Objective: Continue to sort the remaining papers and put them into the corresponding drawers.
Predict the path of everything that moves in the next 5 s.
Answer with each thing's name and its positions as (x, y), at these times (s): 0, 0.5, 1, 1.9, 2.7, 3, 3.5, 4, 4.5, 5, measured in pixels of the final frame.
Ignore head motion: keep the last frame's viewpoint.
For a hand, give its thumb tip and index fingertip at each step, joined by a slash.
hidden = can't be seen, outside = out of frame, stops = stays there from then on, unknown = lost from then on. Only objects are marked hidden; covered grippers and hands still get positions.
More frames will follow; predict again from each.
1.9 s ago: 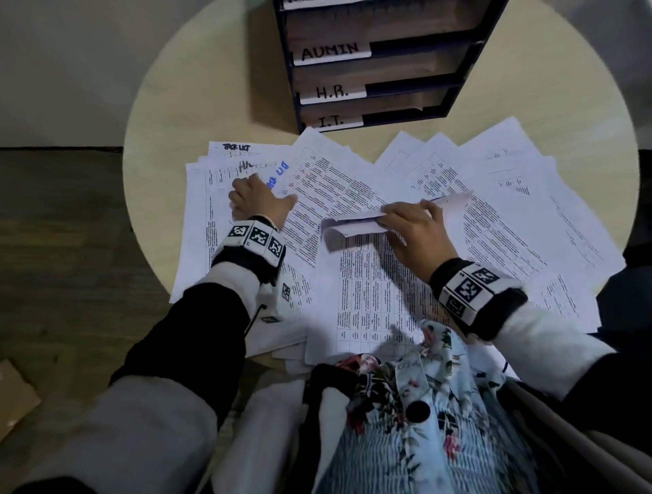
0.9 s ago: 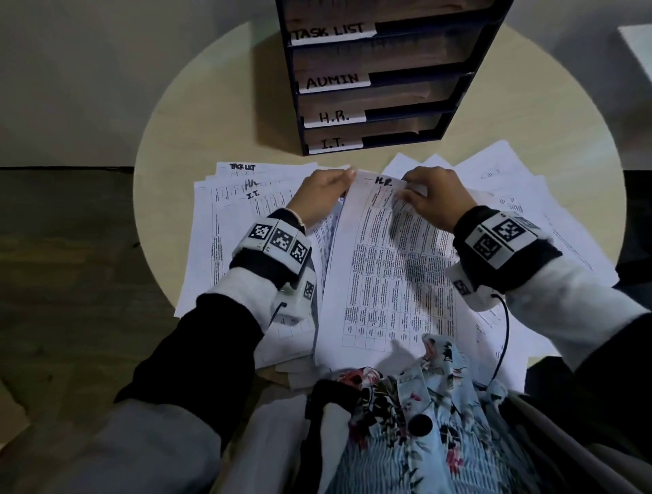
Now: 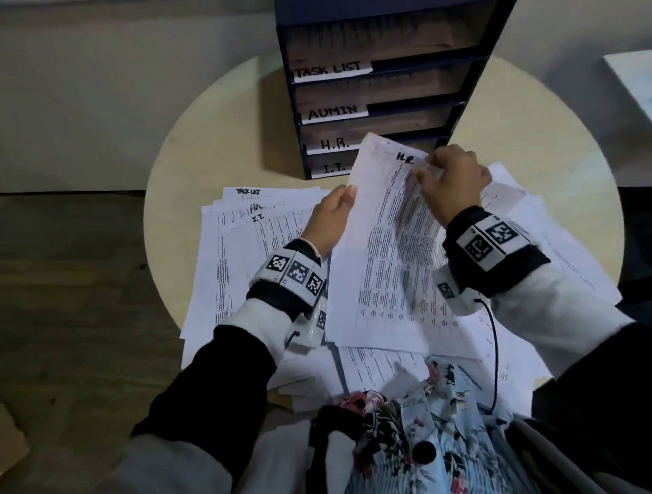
printed sheets marked H.R.: (407, 250) (389, 234) (390, 186) (384, 130) stops
printed sheet marked Task List in blue: (377, 369) (377, 369) (377, 369) (377, 369) (377, 369) (395, 303) (396, 310) (407, 309) (411, 320) (410, 324)
left hand: (354, 187)/(365, 190) (334, 203)/(338, 193) (326, 157)/(324, 157) (325, 215)/(326, 211) (340, 255)/(350, 218) (338, 253)/(348, 249) (329, 246)/(337, 247) (364, 248)/(360, 236) (350, 274)/(348, 257) (348, 274)/(350, 266)
right hand: (418, 162)/(425, 167) (441, 185)/(474, 173) (452, 218)/(445, 204) (427, 128)/(417, 121) (408, 229)/(421, 213) (410, 240)/(415, 217) (433, 263)/(428, 254) (457, 244)/(455, 243) (452, 280)/(448, 272) (459, 286)/(458, 282)

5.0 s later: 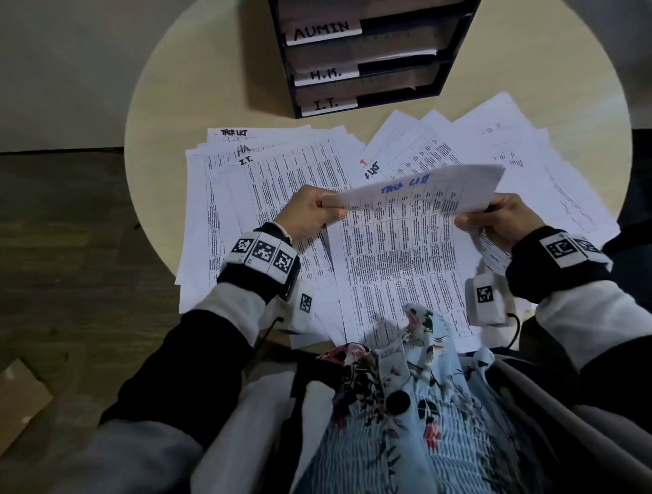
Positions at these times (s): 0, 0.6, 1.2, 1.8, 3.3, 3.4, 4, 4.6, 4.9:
printed sheet marked Task List in blue: (405, 257) (395, 250) (393, 189) outside outside outside stops
printed sheet marked I.T. in black: hidden hidden hidden (367, 241) (367, 241) (367, 241) (367, 241) (373, 271) (377, 274)
left hand: (343, 213)/(344, 206) (278, 189)/(223, 157) (312, 158)/(322, 165) (322, 42)/(313, 39) (325, 40)/outside (319, 78)/(298, 43) (307, 180)/(292, 149) (311, 162)/(325, 182) (343, 201)/(334, 193)
right hand: (456, 222)/(455, 216) (451, 219)/(448, 208) (455, 150)/(450, 141) outside outside outside (398, 185)/(413, 157) (381, 204)/(387, 205) (393, 217)/(390, 218)

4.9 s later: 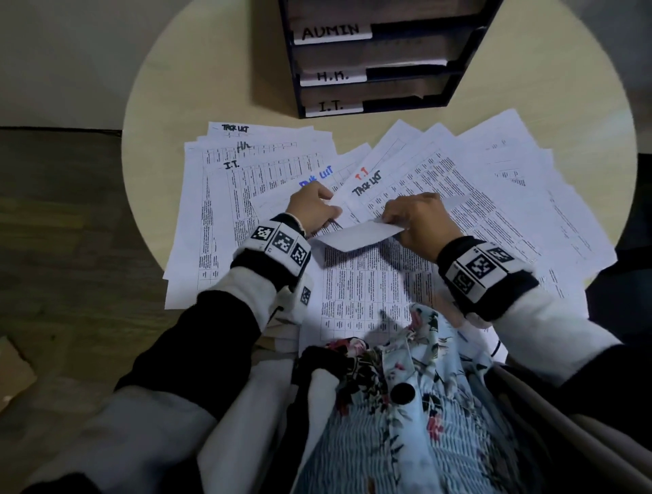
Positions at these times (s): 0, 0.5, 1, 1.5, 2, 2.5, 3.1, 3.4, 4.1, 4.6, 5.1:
printed sheet marked I.T. in black: (369, 285) (374, 267) (372, 273) (377, 266) (362, 86) (413, 21) (407, 115) (390, 177) (382, 192) (380, 154) (370, 104)
printed sheet marked I.T. in red: (375, 166) (365, 158) (354, 167) (337, 67) (386, 49) (419, 10) hidden hidden hidden hidden hidden
printed sheet marked Task List in black: (464, 209) (411, 222) (392, 209) (374, 191) (413, 280) stops
left hand: (340, 208)/(332, 198) (312, 184)/(308, 194) (320, 185)/(318, 186) outside outside outside (364, 61)/(317, 79) (329, 131)/(326, 128) (322, 139)/(325, 142) (324, 120)/(321, 126) (312, 128)/(320, 127)
right hand: (390, 228)/(386, 229) (384, 198)/(379, 190) (378, 200)/(374, 188) (384, 184)/(382, 178) outside outside (466, 89)/(480, 70) (467, 126)/(470, 112) (426, 198)/(429, 193) (443, 185)/(436, 174) (427, 100)/(431, 89)

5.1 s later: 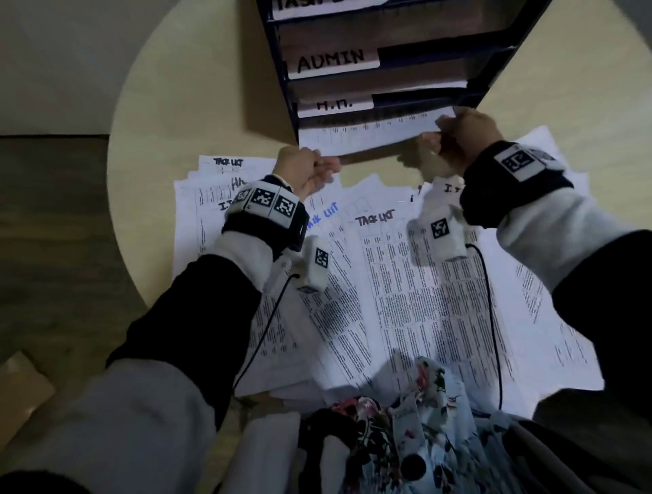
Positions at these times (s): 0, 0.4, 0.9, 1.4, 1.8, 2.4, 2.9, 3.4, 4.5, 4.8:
printed sheet marked I.T. in black: (377, 132) (379, 123) (384, 119) (384, 119) (384, 119) (384, 119) hidden hidden hidden hidden
printed sheet marked Task List in black: (423, 300) (423, 300) (423, 300) (423, 300) (448, 307) (449, 322) (442, 280) (418, 213) outside outside
left hand: (312, 161)/(321, 162) (327, 138)/(327, 134) (342, 182)/(353, 178) (371, 234)/(374, 213) (387, 220)/(405, 197) (421, 243)/(419, 236) (402, 195)/(417, 186) (290, 84)/(301, 84) outside outside
right hand: (443, 124)/(446, 110) (437, 123)/(432, 112) (431, 156)/(420, 148) (416, 258)/(414, 219) (424, 265)/(438, 207) (422, 265)/(428, 206) (485, 229)/(589, 175) (518, 217)/(497, 223) outside outside

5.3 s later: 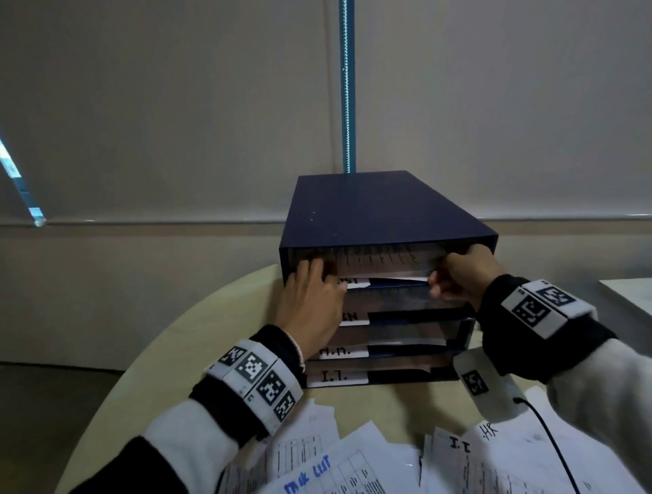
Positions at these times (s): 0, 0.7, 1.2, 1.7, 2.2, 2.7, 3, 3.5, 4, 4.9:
pair of printed sheets marked Task List in blue: (331, 471) (331, 471) (331, 471) (331, 471) outside outside outside outside outside outside
left hand: (333, 286)/(328, 290) (377, 274)/(354, 260) (363, 302)/(350, 281) outside/(294, 456) outside/(326, 493) (296, 475)/(313, 475) (289, 460)/(297, 492) (287, 424)/(300, 453) (338, 451)/(319, 406) (336, 424)/(340, 396)
right hand: (448, 265)/(439, 271) (426, 263)/(438, 281) (434, 317)/(439, 326) outside/(381, 476) outside/(421, 473) outside/(473, 488) outside outside (523, 475)/(504, 451) (545, 422)/(541, 399)

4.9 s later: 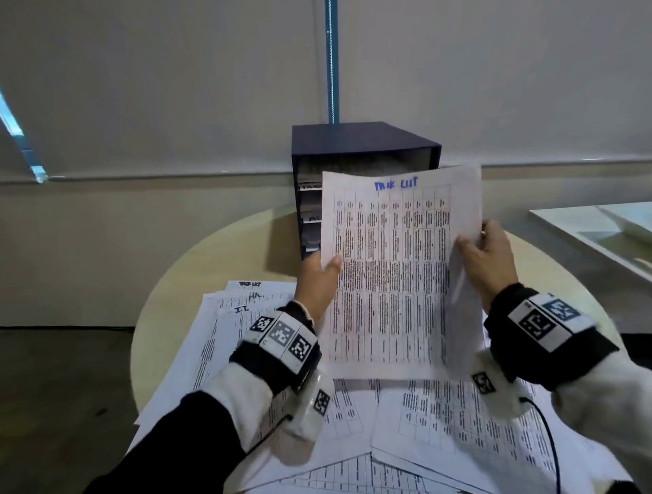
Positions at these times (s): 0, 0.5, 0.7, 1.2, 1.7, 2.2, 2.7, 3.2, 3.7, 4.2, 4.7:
pair of printed sheets marked Task List in blue: (399, 275) (381, 272) (380, 264) (368, 199) (362, 156) (361, 165) stops
pair of printed sheets marked I.T.: (458, 423) (458, 423) (458, 423) (458, 423) (458, 423) (458, 423) (458, 423) (468, 422) (472, 442) (469, 436) (471, 434)
left hand: (338, 253)/(339, 247) (324, 253)/(334, 255) (321, 248)/(332, 248) (309, 198)/(315, 207) (321, 175)/(305, 172) (325, 174)/(323, 185) (341, 197)/(337, 185) (382, 291)/(383, 288) (395, 298)/(396, 296) (413, 294)/(410, 297) (435, 296)/(419, 314)
right hand: (459, 236)/(459, 228) (432, 251)/(432, 241) (443, 257)/(439, 245) (428, 244)/(420, 233) (412, 174)/(405, 161) (407, 172)/(403, 174) (424, 200)/(417, 204) (433, 300)/(426, 294) (450, 337)/(439, 316) (429, 336)/(434, 315) (428, 316)/(436, 314)

